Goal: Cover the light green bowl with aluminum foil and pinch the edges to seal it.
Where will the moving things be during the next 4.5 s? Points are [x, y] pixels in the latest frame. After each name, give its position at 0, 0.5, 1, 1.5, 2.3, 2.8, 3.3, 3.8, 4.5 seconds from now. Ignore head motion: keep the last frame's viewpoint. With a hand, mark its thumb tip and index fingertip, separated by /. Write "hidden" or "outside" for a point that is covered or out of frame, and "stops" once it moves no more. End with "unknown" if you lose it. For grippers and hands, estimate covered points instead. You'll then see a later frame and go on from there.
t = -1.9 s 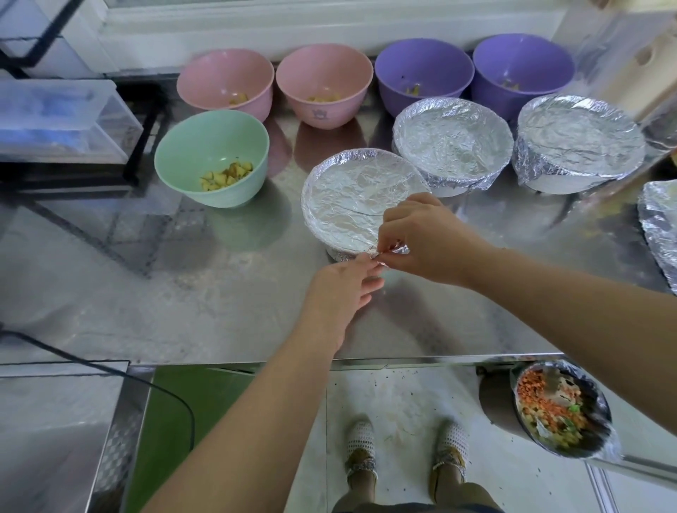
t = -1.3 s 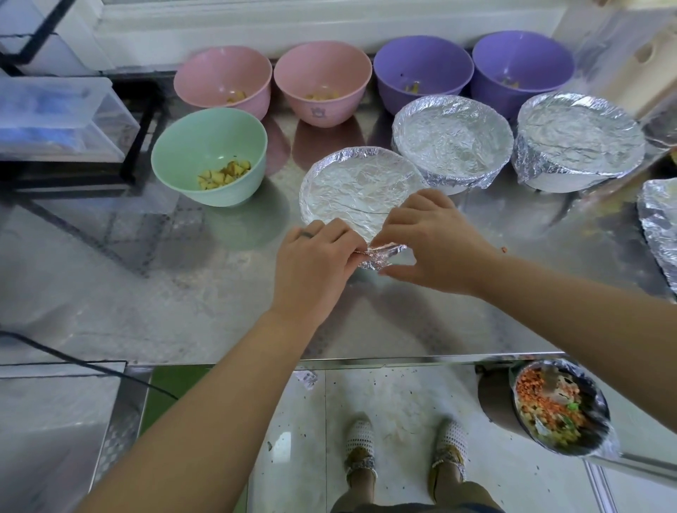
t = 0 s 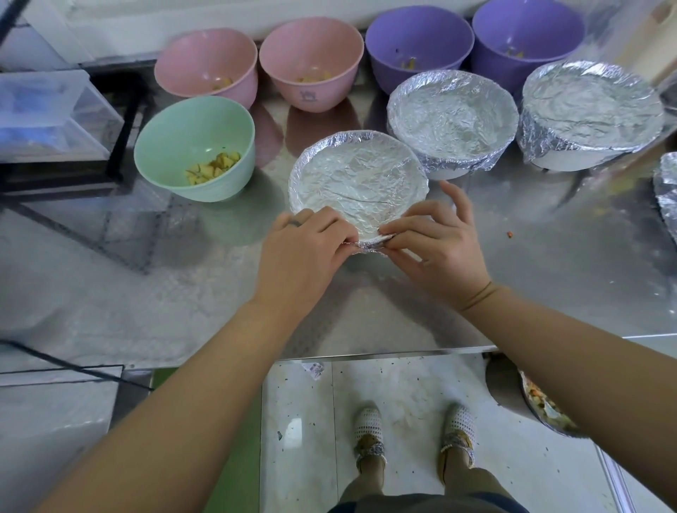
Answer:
foil-covered bowl: [359, 187] [359, 187] [357, 188] [356, 187] [357, 186] [357, 185] [355, 184] [347, 177] [344, 174]
left hand: [355, 239]/[347, 243] [375, 239]/[362, 243] [370, 240]/[361, 242] [403, 230]/[398, 224] [401, 225]/[398, 234] [403, 214]/[399, 210] [401, 221]/[402, 198] [380, 216]/[388, 212] [376, 217]/[376, 220]
right hand: [387, 234]/[395, 242] [384, 232]/[386, 231] [383, 231]/[388, 222] [410, 197]/[419, 212] [417, 201]/[423, 200] [416, 205]/[414, 205] [416, 205]/[406, 208] [405, 214]/[396, 210] [390, 226]/[386, 216]

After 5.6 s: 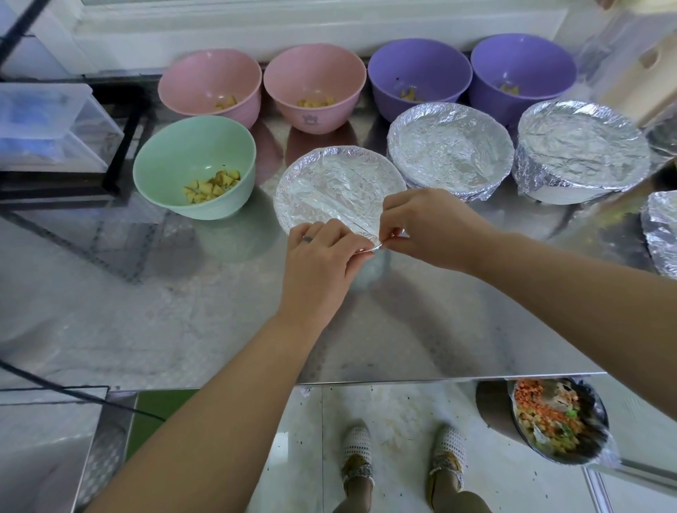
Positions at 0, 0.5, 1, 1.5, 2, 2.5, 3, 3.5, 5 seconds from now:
foil-covered bowl: [341, 199] [339, 199] [341, 205] [343, 202] [342, 201] [342, 198] [342, 198] [341, 197] [335, 216]
left hand: [367, 248]/[362, 249] [366, 252]/[359, 249] [342, 263]/[331, 250] [362, 251]/[354, 254] [361, 249]/[353, 251] [359, 247]/[353, 248] [354, 245]/[348, 248] [355, 244]/[351, 247] [342, 272]/[332, 266]
right hand: [391, 244]/[389, 249] [377, 249]/[382, 251] [385, 260]/[371, 234] [381, 252]/[380, 252] [374, 260]/[373, 254] [366, 258]/[370, 255] [386, 241]/[389, 242] [372, 250]/[375, 253] [358, 265]/[368, 268]

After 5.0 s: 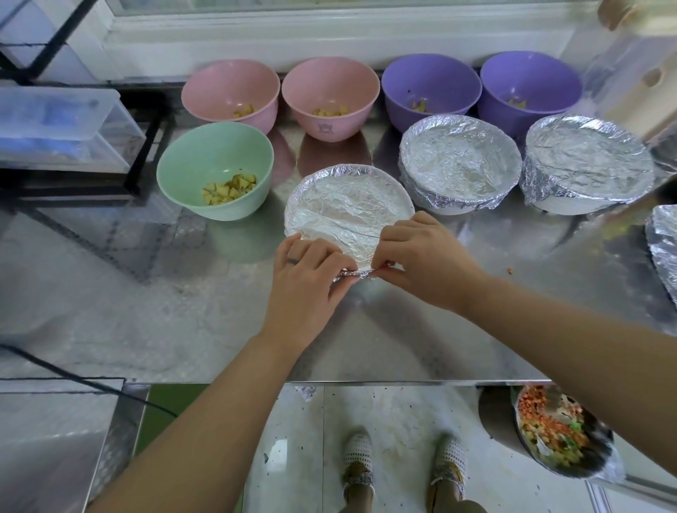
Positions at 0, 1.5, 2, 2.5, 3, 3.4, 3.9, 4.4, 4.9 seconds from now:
foil-covered bowl: [349, 219] [350, 216] [350, 218] [352, 216] [351, 217] [353, 217] [336, 176] [342, 168] [341, 172]
left hand: [354, 273]/[344, 268] [378, 264]/[371, 260] [362, 285]/[367, 281] [375, 285]/[385, 273] [320, 290]/[321, 281] [313, 225]/[314, 203] [308, 220]/[298, 192] [329, 212]/[309, 189] [221, 192]/[220, 199]
right hand: [370, 267]/[380, 270] [396, 262]/[397, 265] [387, 266]/[388, 269] [383, 264]/[384, 264] [385, 273]/[383, 243] [400, 231]/[406, 222] [380, 205]/[395, 191] [379, 202]/[377, 191] [359, 219]/[358, 221]

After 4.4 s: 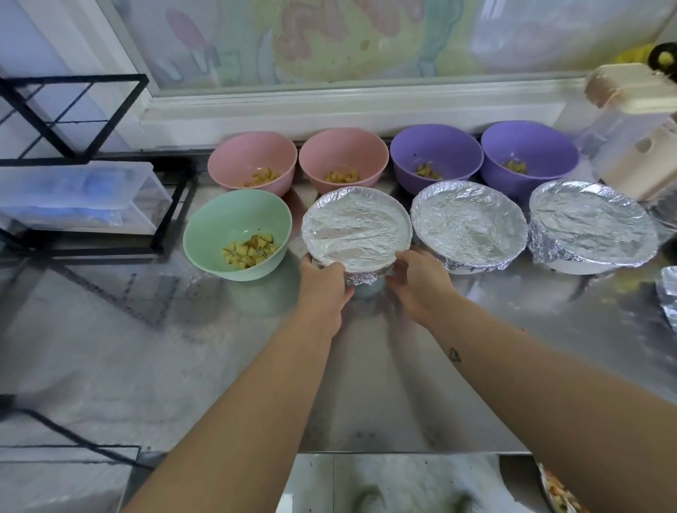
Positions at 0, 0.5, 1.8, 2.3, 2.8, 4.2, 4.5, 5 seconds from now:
light green bowl: [238, 234] [238, 234] [494, 320] [497, 346] [519, 353] stops
aluminum foil sheet: [669, 293] [669, 293] [669, 293] [669, 293] [652, 290] [509, 227] [415, 248] [417, 287]
left hand: [343, 273]/[324, 249] [242, 255]/[240, 260] [437, 358]/[439, 337] [442, 363]/[432, 347] [648, 349]/[655, 336] [606, 251]/[632, 278] [448, 234]/[505, 255] [428, 357]/[436, 341]
right hand: [391, 263]/[390, 253] [373, 281]/[372, 283] [546, 327]/[528, 313] [536, 355]/[517, 343] outside outside outside [560, 327]/[585, 285]

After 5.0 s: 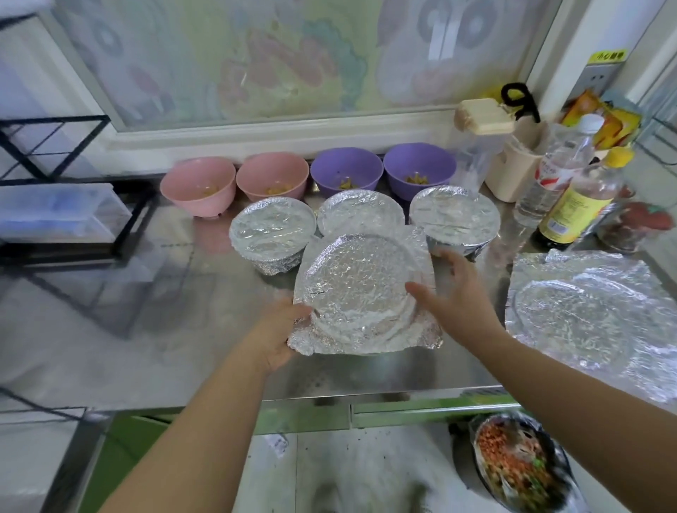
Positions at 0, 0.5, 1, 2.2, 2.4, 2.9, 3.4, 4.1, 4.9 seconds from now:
aluminum foil sheet: [363, 289] [371, 308] [320, 320] [283, 329] [279, 327] [284, 329] [282, 329] [273, 327] [274, 327]
left hand: [317, 321]/[326, 309] [318, 289]/[316, 307] [252, 312]/[260, 339] [297, 334]/[284, 301] [292, 325]/[278, 286] [273, 306]/[268, 278] [261, 296]/[262, 276] [297, 351]/[273, 285] [287, 350]/[275, 288]
right hand: [403, 288]/[434, 260] [413, 287]/[427, 299] [360, 298]/[369, 314] [288, 321]/[309, 283] [288, 322]/[308, 281] [304, 302]/[318, 278] [310, 296]/[320, 280] [283, 299]/[285, 270] [286, 281]/[293, 262]

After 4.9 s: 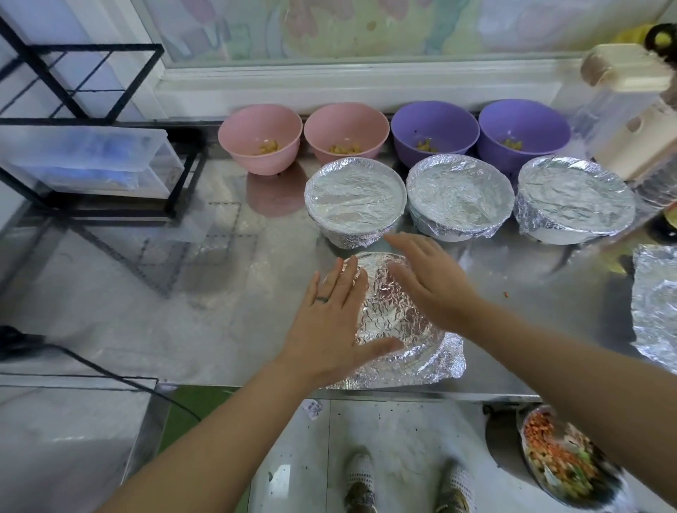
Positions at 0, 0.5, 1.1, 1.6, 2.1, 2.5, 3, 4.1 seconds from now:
light green bowl: [383, 314] [383, 314] [379, 316] [374, 312] [372, 314] [374, 315] [378, 315] [381, 279]
aluminum foil sheet: [385, 318] [383, 318] [381, 317] [378, 315] [377, 315] [378, 315] [380, 313] [381, 292]
left hand: [400, 347]/[364, 267] [385, 385]/[360, 282] [380, 385]/[358, 296] [384, 332]/[365, 280] [393, 368]/[371, 282] [391, 381]/[372, 288] [386, 380]/[376, 292] [376, 354]/[369, 355]
right hand: [389, 263]/[384, 238] [398, 376]/[386, 280] [394, 379]/[387, 286] [372, 333]/[381, 262] [388, 384]/[375, 275] [383, 382]/[375, 283] [379, 381]/[380, 283] [390, 358]/[406, 356]

